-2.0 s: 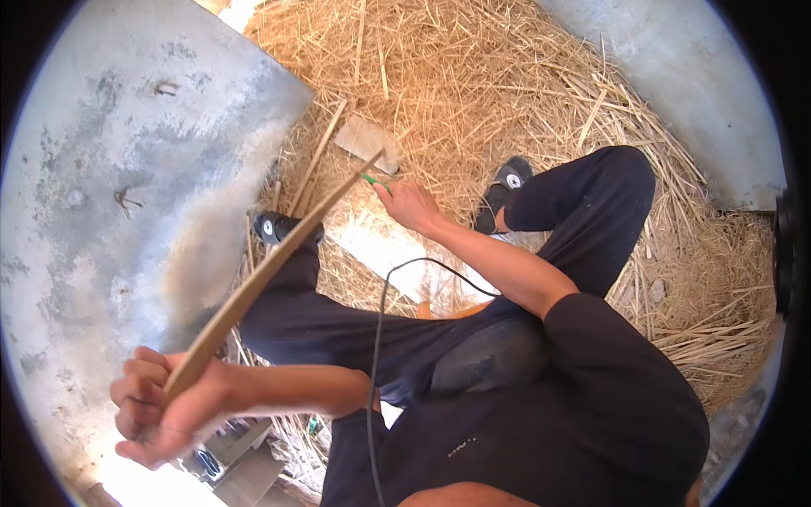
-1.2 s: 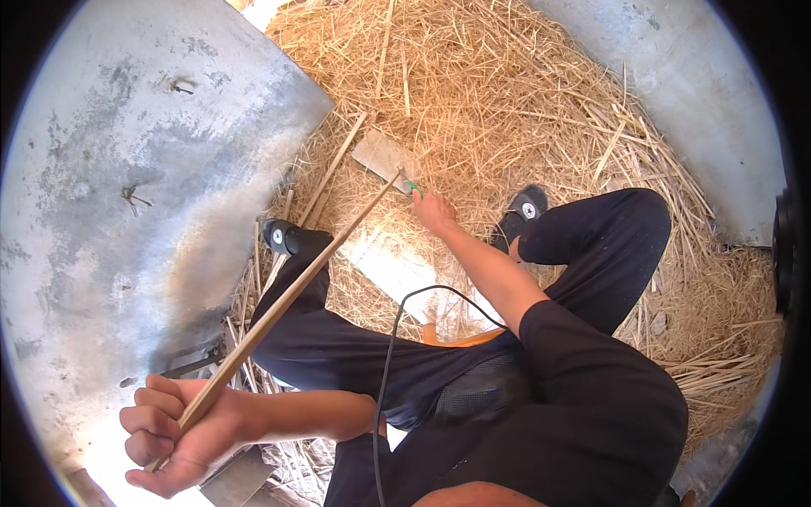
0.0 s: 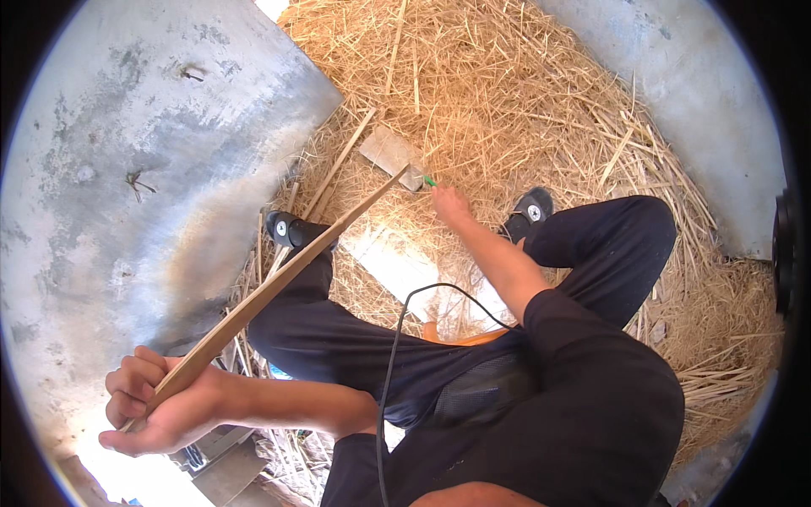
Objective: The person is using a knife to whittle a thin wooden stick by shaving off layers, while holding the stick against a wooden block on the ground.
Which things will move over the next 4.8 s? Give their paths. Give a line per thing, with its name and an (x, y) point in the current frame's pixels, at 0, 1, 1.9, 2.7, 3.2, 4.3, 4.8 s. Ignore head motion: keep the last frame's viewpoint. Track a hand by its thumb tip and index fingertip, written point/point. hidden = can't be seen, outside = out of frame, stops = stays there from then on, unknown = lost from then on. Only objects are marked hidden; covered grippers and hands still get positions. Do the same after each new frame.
thin flat wooden stick: (279, 280) (256, 298) (269, 310) (279, 313) (301, 312) (311, 253) (297, 282)
green utility knife: (430, 181) (375, 226) (369, 225) (397, 211) (424, 201) (429, 192) (368, 269)
left hand: (97, 432)/(143, 412) (94, 425)/(137, 405) (106, 463)/(156, 425) (114, 478)/(168, 434) outside/(187, 453) (156, 377)/(158, 342) outside/(145, 462)
right hand: (438, 189)/(445, 191) (395, 235)/(405, 244) (388, 245)/(400, 246) (415, 228)/(423, 242) (429, 211)/(435, 227) (439, 209)/(438, 222) (406, 290)/(415, 289)

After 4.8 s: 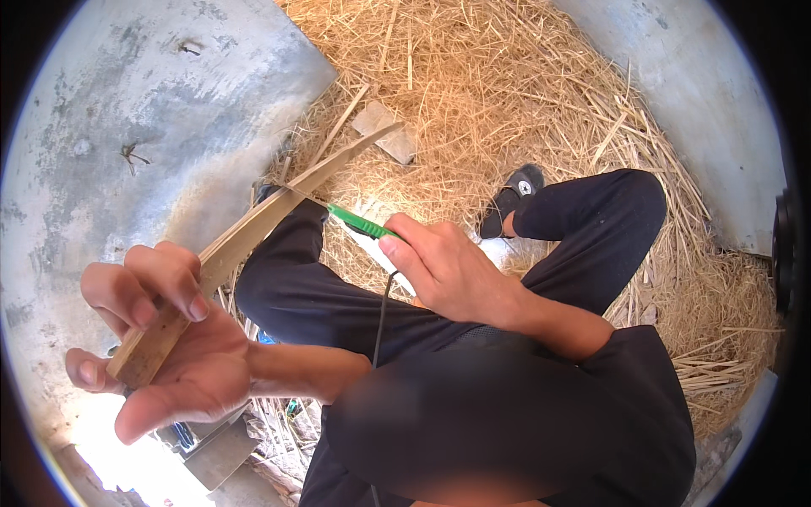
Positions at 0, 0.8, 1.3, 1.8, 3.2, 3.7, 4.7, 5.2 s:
thin flat wooden stick: (279, 207) (310, 244) (304, 241) (284, 256) (389, 176) (399, 191) (417, 191) (416, 202)
green utility knife: (354, 221) (369, 247) (361, 239) (353, 293) (417, 175) (387, 216) (401, 203) (402, 203)
left hand: (121, 453)/(107, 380) (155, 445)/(201, 346) (118, 405)/(186, 328) (143, 441)/(144, 287) (265, 274)/(303, 226) (303, 341)/(328, 252) (337, 328)/(350, 255) (346, 315)/(358, 255)
right hand: (390, 240)/(400, 243) (401, 286)/(416, 286) (392, 267)/(406, 271) (415, 337)/(425, 330) (428, 190)/(434, 202) (432, 223)/(434, 240) (442, 221)/(447, 235) (438, 220)/(447, 238)

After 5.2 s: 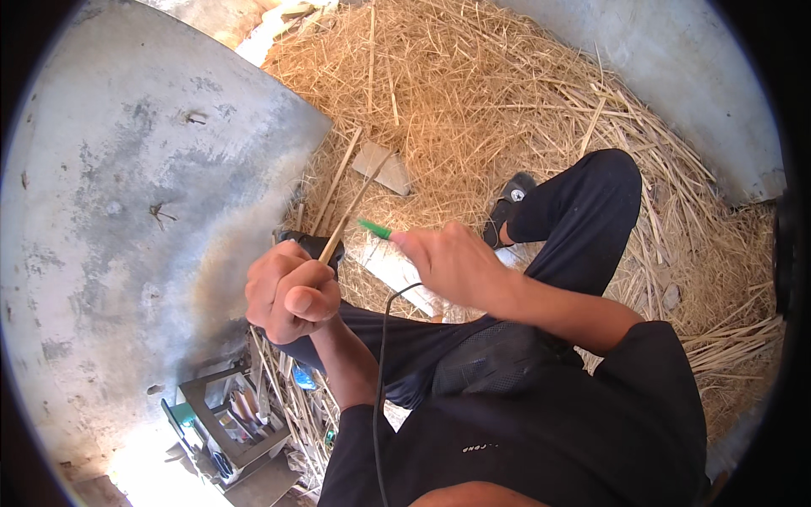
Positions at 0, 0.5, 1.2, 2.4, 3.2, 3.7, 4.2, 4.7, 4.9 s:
thin flat wooden stick: (345, 221) (343, 212) (323, 204) (320, 213) (329, 203) (322, 209) (323, 212) (311, 221) (317, 217)
green utility knife: (374, 228) (382, 224) (420, 205) (345, 219) (346, 210) (322, 222) (357, 209) (339, 207) (357, 204)
left hand: (294, 291)/(322, 265) (276, 281)/(315, 268) (224, 275)/(277, 262) (228, 249)/(277, 245) (223, 249)/(273, 243) (232, 248)/(279, 243) (241, 246)/(287, 243) (234, 252)/(281, 246) (240, 254)/(283, 246)
right hand: (402, 236)/(419, 251) (405, 245)/(413, 260) (430, 224)/(443, 233) (362, 225)/(389, 252) (361, 211)/(386, 237) (349, 219)/(376, 247) (366, 210)/(390, 240) (356, 210)/(382, 239) (365, 210)/(385, 229)

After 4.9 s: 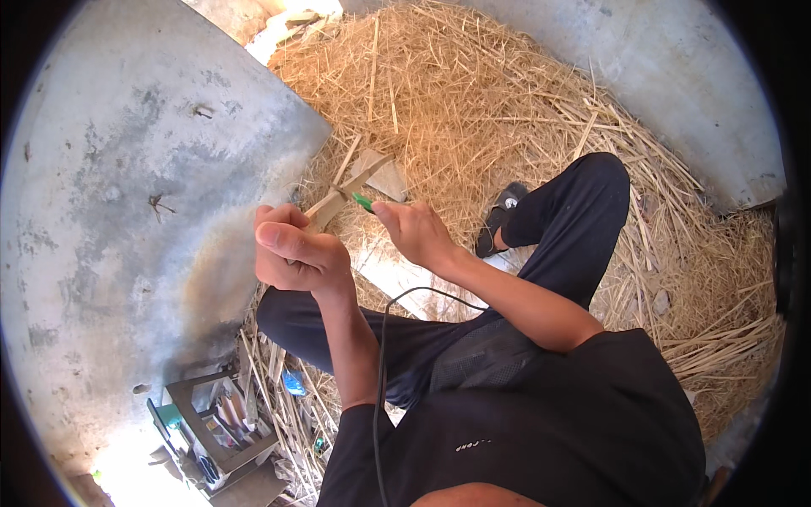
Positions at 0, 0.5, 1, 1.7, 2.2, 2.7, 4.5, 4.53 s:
thin flat wooden stick: (336, 199) (331, 200) (333, 195) (332, 198) (350, 192) (345, 190) (365, 180) (356, 182)
green utility knife: (362, 202) (356, 201) (345, 207) (345, 202) (403, 189) (338, 213) (377, 200) (368, 202)
left hand: (261, 227)/(298, 228) (252, 230)/(291, 230) (249, 231)/(288, 229) (247, 215)/(288, 220) (277, 210)/(311, 219) (255, 212)/(294, 218) (263, 203)/(306, 215) (254, 205)/(299, 217)
right hand: (371, 206)/(387, 228) (371, 205)/(391, 228) (366, 212)/(381, 235) (363, 210)/(376, 231) (418, 199)/(426, 224) (370, 219)/(381, 236) (386, 211)/(396, 226) (386, 210)/(396, 226)

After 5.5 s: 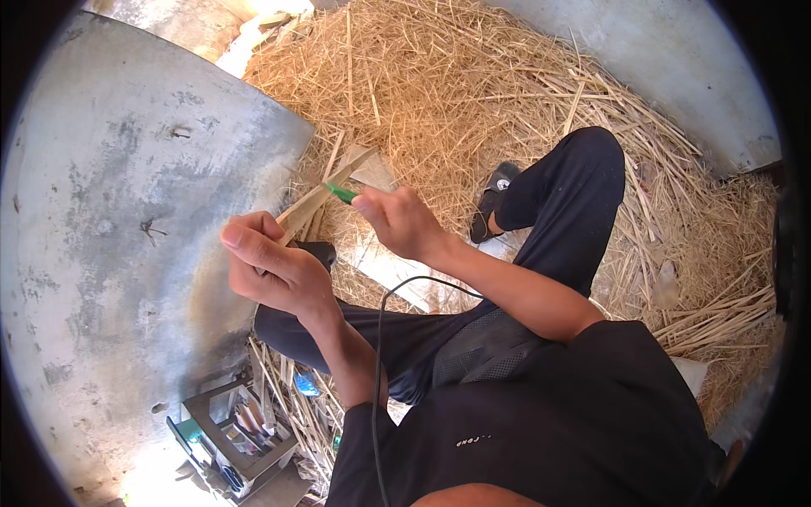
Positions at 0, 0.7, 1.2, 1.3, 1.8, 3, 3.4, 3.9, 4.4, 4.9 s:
thin flat wooden stick: (319, 194) (298, 196) (310, 193) (317, 188) (309, 190) (303, 199) (302, 203) (311, 193) (291, 203) (313, 199)
green utility knife: (341, 194) (310, 193) (339, 205) (355, 179) (339, 178) (338, 196) (339, 195) (349, 177) (310, 207) (345, 187)
left hand: (225, 229)/(272, 236) (199, 236)/(250, 241) (227, 225)/(278, 233) (228, 225)/(279, 234) (228, 222)/(276, 234) (222, 228)/(270, 237) (221, 237)/(273, 239) (253, 231)/(297, 246) (192, 244)/(240, 242) (241, 224)/(283, 230)
right hand: (358, 199)/(373, 216) (330, 202)/(348, 215) (354, 212)/(360, 218) (368, 183)/(388, 204) (353, 188)/(371, 199) (353, 204)/(371, 217) (353, 205)/(373, 219) (365, 185)/(383, 204) (331, 211)/(354, 223) (359, 191)/(385, 208)

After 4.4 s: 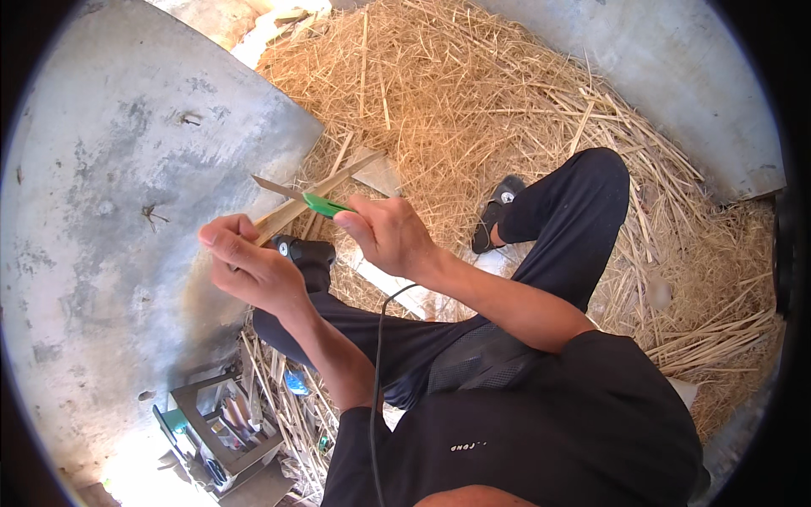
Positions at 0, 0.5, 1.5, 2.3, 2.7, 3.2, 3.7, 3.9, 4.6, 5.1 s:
thin flat wooden stick: (308, 199) (334, 198) (334, 196) (336, 179) (324, 179) (318, 182) (309, 182) (302, 193) (311, 191) (317, 188)
green utility knife: (322, 205) (357, 188) (405, 185) (375, 181) (367, 179) (410, 208) (366, 183) (352, 175) (342, 172) (336, 179)
left hand: (202, 231)/(251, 235) (260, 215)/(298, 226) (254, 221)/(298, 236) (263, 211)/(305, 234) (259, 224)/(300, 240) (249, 224)/(297, 241) (234, 226)/(283, 243) (210, 239)/(259, 250) (218, 234)/(266, 249) (218, 234)/(264, 253)
right hand: (343, 211)/(364, 225) (370, 194)/(395, 213) (414, 191)/(420, 194) (386, 190)/(400, 208) (378, 189)/(390, 205) (407, 200)/(418, 209) (373, 186)/(386, 204) (364, 179)/(372, 200) (356, 178)/(369, 194) (350, 180)/(362, 191)

